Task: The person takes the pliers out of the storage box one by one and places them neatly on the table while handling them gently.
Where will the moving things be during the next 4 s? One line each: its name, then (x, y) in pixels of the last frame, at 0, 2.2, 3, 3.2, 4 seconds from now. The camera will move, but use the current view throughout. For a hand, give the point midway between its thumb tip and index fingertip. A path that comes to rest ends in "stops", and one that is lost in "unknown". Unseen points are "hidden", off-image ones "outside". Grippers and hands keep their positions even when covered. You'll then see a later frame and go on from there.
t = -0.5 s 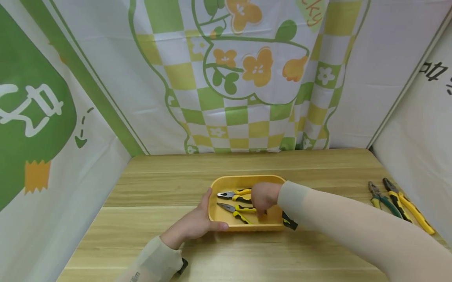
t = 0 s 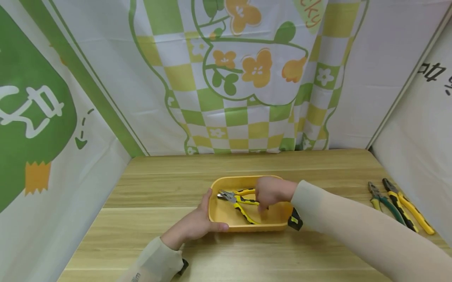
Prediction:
yellow and black needle-nose pliers: (238, 202) (306, 200) (303, 197) (306, 196) (352, 194)
right hand: (256, 204) (318, 211) (299, 209) (305, 212) (347, 214)

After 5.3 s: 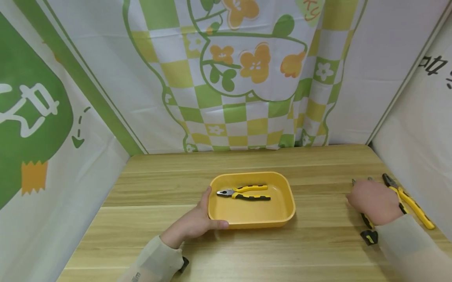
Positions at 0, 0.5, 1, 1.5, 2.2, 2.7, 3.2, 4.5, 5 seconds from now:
right hand: (345, 198) (290, 166) (247, 184) (242, 187) (247, 199) (247, 204) (248, 206) (251, 197) (257, 194)

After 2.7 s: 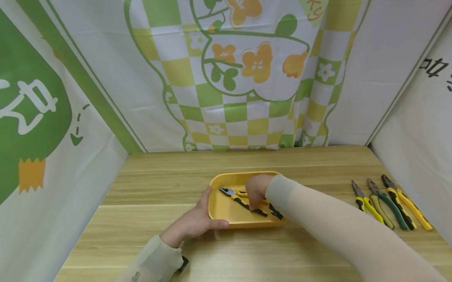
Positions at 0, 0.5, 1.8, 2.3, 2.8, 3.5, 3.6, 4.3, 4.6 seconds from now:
yellow and black combination pliers: (239, 197) (240, 198) (240, 198) (244, 193) (248, 190) (258, 179) (262, 175) (303, 165) (305, 181)
right hand: (247, 204) (248, 205) (251, 197) (257, 194) (262, 195) (270, 188) (272, 185) (307, 184) (313, 196)

